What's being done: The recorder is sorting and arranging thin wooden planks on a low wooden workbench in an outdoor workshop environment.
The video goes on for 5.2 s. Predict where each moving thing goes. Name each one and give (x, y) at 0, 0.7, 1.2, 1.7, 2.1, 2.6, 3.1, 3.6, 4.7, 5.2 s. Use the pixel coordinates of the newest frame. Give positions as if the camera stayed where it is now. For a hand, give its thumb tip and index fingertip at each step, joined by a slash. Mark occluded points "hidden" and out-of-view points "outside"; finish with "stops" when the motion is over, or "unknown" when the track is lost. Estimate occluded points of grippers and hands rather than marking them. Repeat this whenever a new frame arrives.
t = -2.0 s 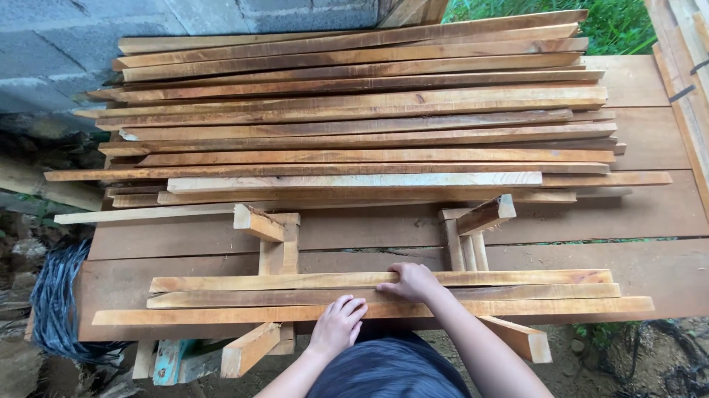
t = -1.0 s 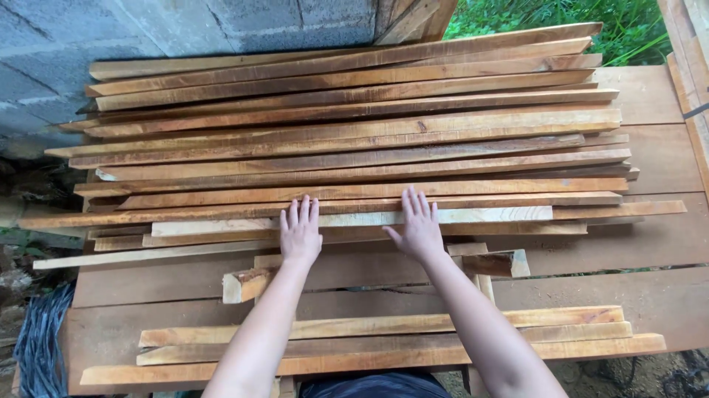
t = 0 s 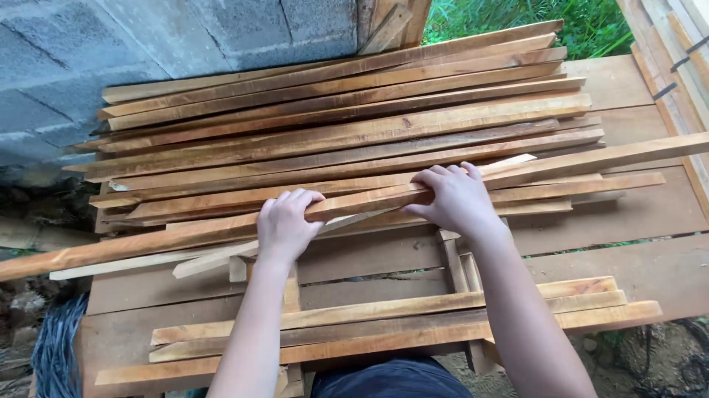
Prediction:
long orange-brown plank: (360, 201) (359, 285) (373, 279) (373, 292) (374, 283) (353, 293) (379, 334) (384, 336) (380, 318) (382, 325)
short yellowish plank: (385, 310) (385, 310) (385, 310) (385, 310) (385, 310) (375, 274) stops
medium-length orange plank: (381, 344) (381, 344) (381, 344) (381, 344) (381, 344) (367, 310) (373, 312) stops
left hand: (321, 217)/(320, 201) (365, 298)/(364, 279) (372, 329)/(366, 308) (363, 349)/(363, 321) (370, 344)/(365, 317) (373, 319)/(370, 313) (356, 349)/(349, 326) (354, 349)/(346, 332) (348, 331)/(340, 306) (351, 340)/(346, 324)
right hand: (408, 210)/(417, 185) (402, 293)/(406, 273) (375, 279)/(382, 259) (375, 299)/(386, 284) (375, 291)/(384, 271) (381, 301)/(386, 282) (389, 340)/(395, 326) (398, 346)/(401, 326) (391, 326)/(396, 304) (396, 334)/(399, 316)

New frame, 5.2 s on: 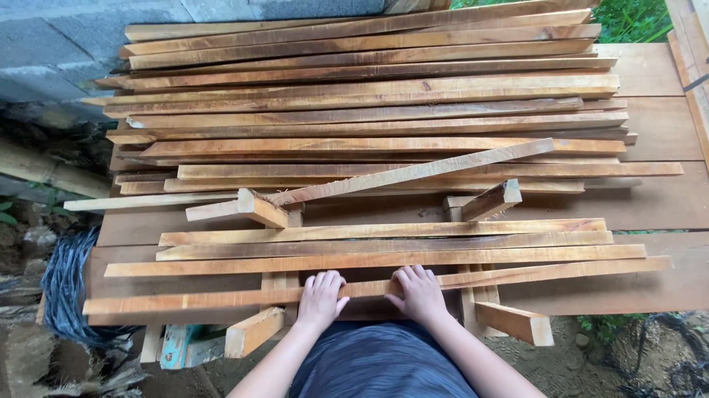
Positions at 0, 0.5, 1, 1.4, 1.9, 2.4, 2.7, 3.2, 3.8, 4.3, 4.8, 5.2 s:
long orange-brown plank: (377, 289) (378, 300) (374, 277) (370, 276) (364, 275) (371, 263) (379, 262) stops
short yellowish plank: (382, 230) (382, 230) (382, 230) (382, 230) (385, 231) (353, 231) (351, 263) (389, 291) (392, 299) stops
left hand: (346, 300)/(342, 284) (348, 310)/(343, 294) (337, 288)/(337, 269) (340, 288)/(340, 266) (344, 289)/(345, 265) (351, 271)/(357, 248) (372, 303)/(364, 301) (350, 301)/(341, 283) (349, 308)/(339, 295) (347, 303)/(342, 290) (344, 308)/(337, 302) (347, 306)/(343, 287)
right hand: (390, 297)/(395, 279) (389, 308)/(402, 291) (393, 287)/(396, 269) (379, 242)/(390, 222) (372, 242)/(379, 223) (385, 245)/(395, 224) (387, 274)/(394, 255) (389, 296)/(397, 279) (391, 309)/(408, 299) (389, 303)/(397, 288) (394, 309)/(402, 295) (386, 296)/(395, 282)

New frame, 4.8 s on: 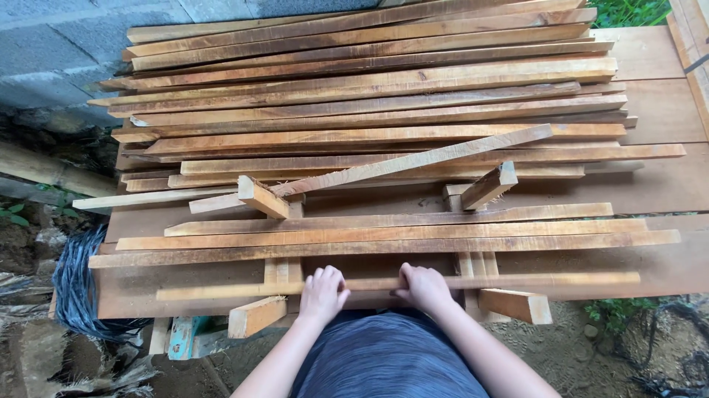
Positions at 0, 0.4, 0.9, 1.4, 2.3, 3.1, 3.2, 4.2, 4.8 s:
long orange-brown plank: (382, 248) (382, 248) (382, 248) (376, 244) (370, 269) (370, 264) (371, 264) (370, 268) (355, 238)
left hand: (346, 294)/(339, 288) (349, 292)/(346, 273) (344, 272)/(340, 263) (338, 266)/(337, 243) (349, 289)/(335, 268) (340, 294)/(341, 283) (340, 292)/(341, 283) (344, 291)/(341, 292) (362, 282)/(357, 261)
right hand: (396, 294)/(404, 281) (388, 281)/(396, 267) (393, 269)/(397, 257) (401, 257)/(406, 239) (393, 277)/(404, 261) (387, 268)/(406, 261) (379, 266)/(396, 257) (368, 280)/(383, 269) (381, 250)/(393, 235)

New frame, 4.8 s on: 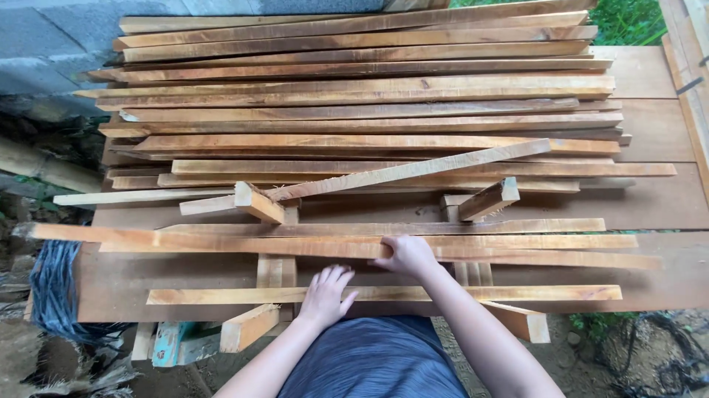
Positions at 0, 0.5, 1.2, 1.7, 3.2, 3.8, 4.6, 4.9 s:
long orange-brown plank: (349, 249) (344, 228) (363, 231) (363, 231) (363, 231) (363, 231) (354, 259) (363, 264)
medium-length orange plank: (370, 243) (363, 246) (369, 283) (357, 283) (359, 277) (360, 283) stops
left hand: (355, 293)/(350, 271) (367, 265)/(354, 242) (358, 309)/(359, 276) (352, 305)/(353, 301) stops
right hand: (375, 261)/(387, 246) (376, 241)/(383, 227) (389, 282)/(400, 276) (376, 288)/(391, 281) (373, 287)/(385, 272) (371, 285)/(380, 278) (377, 268)/(376, 251) (376, 270)/(383, 260)

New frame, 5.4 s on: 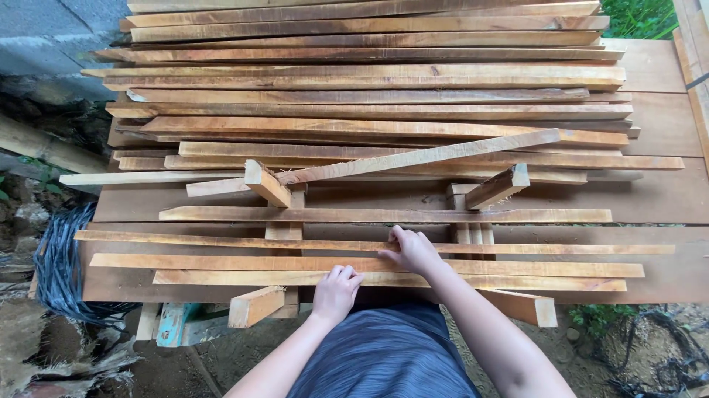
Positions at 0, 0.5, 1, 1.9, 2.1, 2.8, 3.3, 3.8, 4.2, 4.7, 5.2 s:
dark brown plank with pointed end: (384, 216) (384, 216) (384, 216) (384, 216) (384, 216) (384, 216) (384, 216) (386, 234) stops
left hand: (357, 286)/(361, 281) (356, 286)/(360, 279) (356, 285)/(361, 278) (357, 284)/(360, 279) (357, 286)/(361, 280) (356, 288)/(359, 282) (356, 290)/(359, 284) (356, 284)/(360, 278) (362, 287)/(366, 256) stops
right hand: (382, 254)/(392, 241) (381, 250)/(385, 242) (380, 254)/(382, 241) (375, 250)/(382, 242) (375, 254)/(383, 246) (373, 256)/(379, 247) (373, 259)/(378, 234) (377, 254)/(390, 228) (380, 246)/(390, 234) (377, 241)/(384, 224) (375, 236)/(384, 228)

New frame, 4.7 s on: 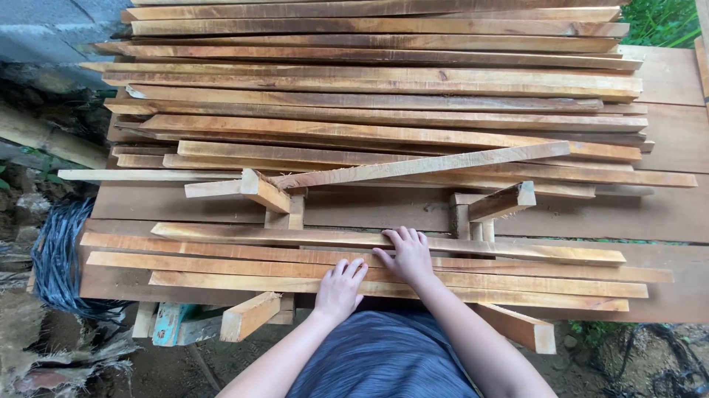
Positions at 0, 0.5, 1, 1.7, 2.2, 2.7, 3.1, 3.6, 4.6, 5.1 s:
dark brown plank with pointed end: (387, 241) (385, 242) (385, 243) (386, 242) (386, 244) (385, 244) (387, 242) (386, 246) (382, 250) (378, 254)
left hand: (359, 297)/(365, 266) (360, 296)/(365, 266) (359, 296)/(366, 265) (359, 296)/(365, 266) (358, 296)/(364, 267) (356, 294)/(364, 265) (357, 293)/(364, 264) (357, 293)/(362, 264) (347, 259)/(331, 242) (338, 207)/(325, 178)
right hand: (377, 252)/(385, 235) (375, 247)/(385, 238) (373, 249)/(389, 239) (375, 251)/(385, 242) (368, 247)/(384, 242) (357, 255)/(384, 249) (355, 254)/(384, 248) (359, 259)/(393, 257) (363, 259)/(390, 246) (402, 192)/(411, 158)

